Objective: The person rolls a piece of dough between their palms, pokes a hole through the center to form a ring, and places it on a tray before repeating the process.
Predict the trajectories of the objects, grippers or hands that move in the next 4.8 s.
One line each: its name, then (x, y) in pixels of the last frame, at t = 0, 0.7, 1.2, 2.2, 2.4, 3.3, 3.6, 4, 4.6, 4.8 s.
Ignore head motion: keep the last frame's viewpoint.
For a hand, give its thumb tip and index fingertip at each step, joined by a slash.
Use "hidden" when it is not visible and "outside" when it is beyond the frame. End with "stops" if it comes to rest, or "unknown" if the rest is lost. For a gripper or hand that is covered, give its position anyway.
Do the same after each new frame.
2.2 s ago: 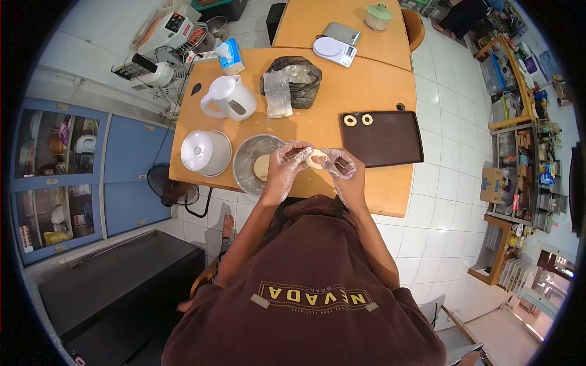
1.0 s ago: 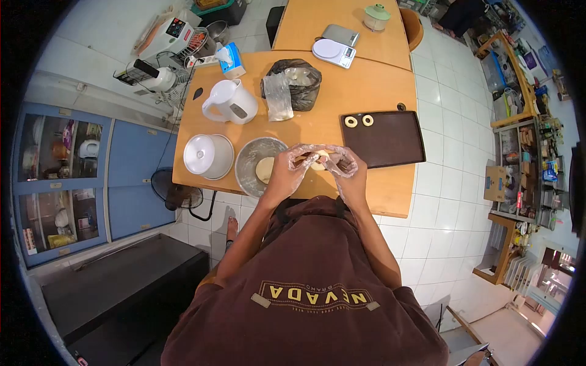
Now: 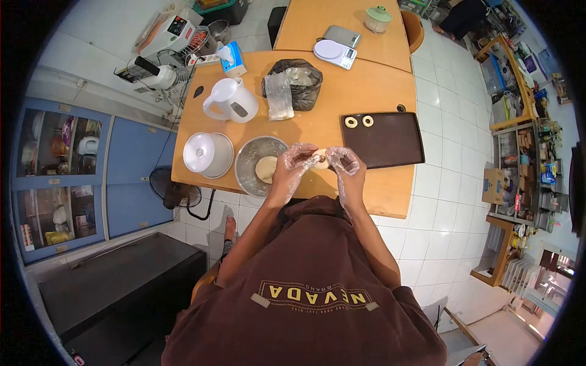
small dough ring: (320, 158) (318, 160) (316, 159) (316, 165) (317, 164) (320, 159) (318, 165) (314, 169) stops
left hand: (316, 160)/(316, 150) (309, 158)/(310, 149) (306, 160)/(310, 150) (307, 157)/(311, 156) (308, 159)/(310, 153) (306, 160)/(309, 154) (313, 163)/(314, 158) (308, 160)/(310, 157) (303, 157)/(305, 155) (301, 157)/(303, 154)
right hand: (328, 154)/(328, 152) (320, 163)/(320, 164) (321, 168)/(324, 149) (320, 167)/(322, 154) (325, 164)/(324, 154) (324, 161)/(326, 150) (324, 166)/(322, 153) (321, 171)/(317, 157) (316, 169)/(317, 156) (317, 167)/(317, 158)

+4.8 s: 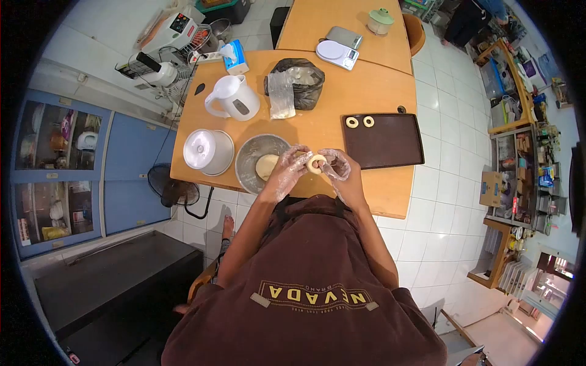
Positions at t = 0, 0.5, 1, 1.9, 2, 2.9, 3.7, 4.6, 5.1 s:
right hand: (321, 163)/(321, 154) (321, 164)/(321, 154) (321, 164)/(321, 153) (323, 165)/(321, 156) (322, 166)/(321, 157) (320, 166)/(321, 157) (323, 167)/(323, 156) (319, 168)/(318, 157) (310, 166)/(311, 157)

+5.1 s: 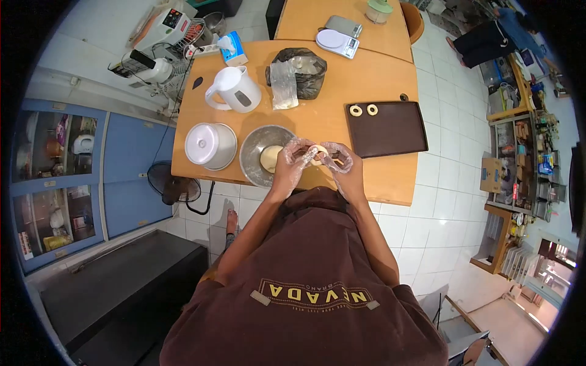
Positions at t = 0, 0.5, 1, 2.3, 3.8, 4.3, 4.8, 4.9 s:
small dough ring: (318, 155) (315, 166) (332, 165) (410, 154) (388, 113) stops
left hand: (314, 152)/(313, 146) (312, 167)/(312, 157) (321, 160)/(325, 147) (413, 152)/(410, 143) (390, 117)/(388, 112) (393, 133)/(389, 114) (389, 128)/(388, 110) (388, 128)/(387, 111)
right hand: (322, 156)/(323, 146) (322, 167)/(323, 162) (344, 168)/(342, 164) (420, 154)/(417, 147) (393, 109)/(392, 106) stops

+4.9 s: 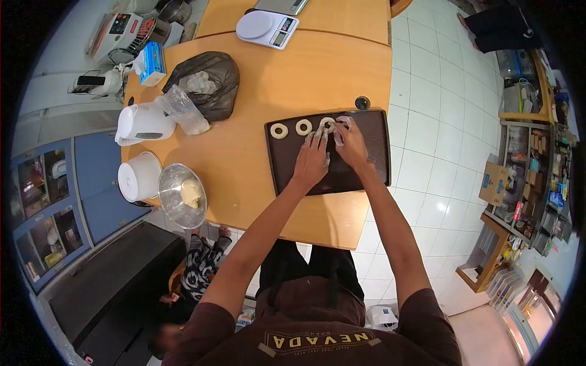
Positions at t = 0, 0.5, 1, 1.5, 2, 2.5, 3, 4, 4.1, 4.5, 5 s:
left hand: (326, 156)/(324, 132) (327, 152)/(324, 130) (303, 223)/(300, 199) (237, 228)/(230, 207) (163, 235)/(154, 221) (163, 223)/(158, 211) (192, 203)/(182, 178) (172, 201)/(168, 180) (172, 197)/(166, 176) (173, 191)/(168, 171) (174, 186)/(178, 174)
right hand: (337, 134)/(334, 123) (340, 139)/(336, 125) (319, 221)/(318, 207) (274, 230)/(271, 217) (193, 244)/(190, 236) (189, 222)/(187, 211) (191, 195)/(198, 185) (190, 193)/(195, 182) (188, 192)/(192, 182) (178, 198)/(184, 185) (176, 184)/(184, 176)

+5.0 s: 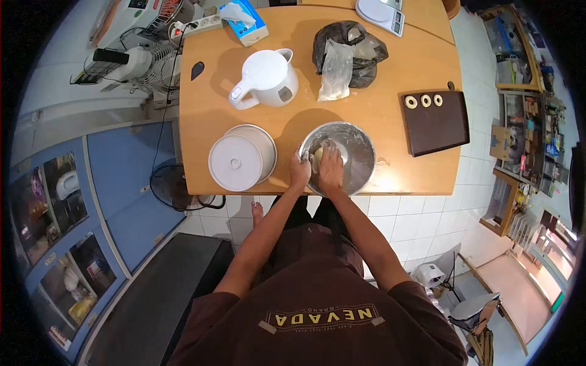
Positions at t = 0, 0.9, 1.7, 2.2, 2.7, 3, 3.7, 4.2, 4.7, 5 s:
large lump of dough: (320, 159) (323, 170) (328, 142) (322, 157) (319, 142) (333, 147) (320, 151) (331, 156) (324, 151) (326, 144)
right hand: (315, 156)/(323, 145) (321, 176)/(324, 159) (335, 129)/(340, 130) (320, 160)/(323, 141) (318, 137)/(328, 132) (338, 139)/(345, 132) (318, 146)/(324, 146) (334, 148)/(337, 133) (320, 146)/(329, 140) (331, 130)/(338, 137)

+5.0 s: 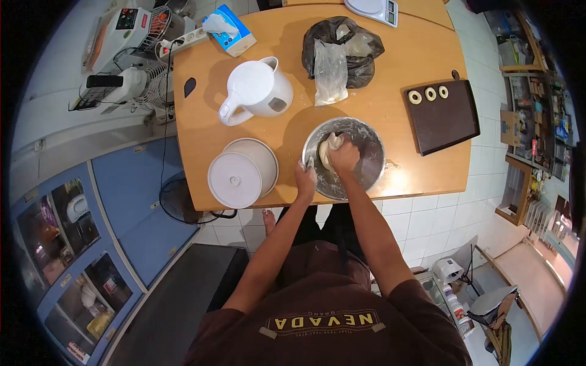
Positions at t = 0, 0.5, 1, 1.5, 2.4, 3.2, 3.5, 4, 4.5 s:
large lump of dough: (328, 151) (334, 159) (322, 155) (329, 152) (325, 149) (334, 156) (335, 153) (342, 155) (345, 157)
left hand: (310, 166)/(308, 155) (310, 163)/(310, 152) (310, 162)/(311, 155) (310, 163)/(309, 154) (311, 165)/(310, 155) (311, 161)/(306, 146) (309, 153)/(289, 140) (330, 157)/(320, 139) (339, 157)/(328, 141)
right hand: (332, 136)/(340, 142) (337, 164)/(343, 138) (320, 149)/(324, 144) (332, 143)/(339, 132) (329, 136)/(335, 136) (334, 159)/(345, 143) (334, 152)/(344, 145) (346, 158)/(347, 153) (354, 162)/(349, 155)

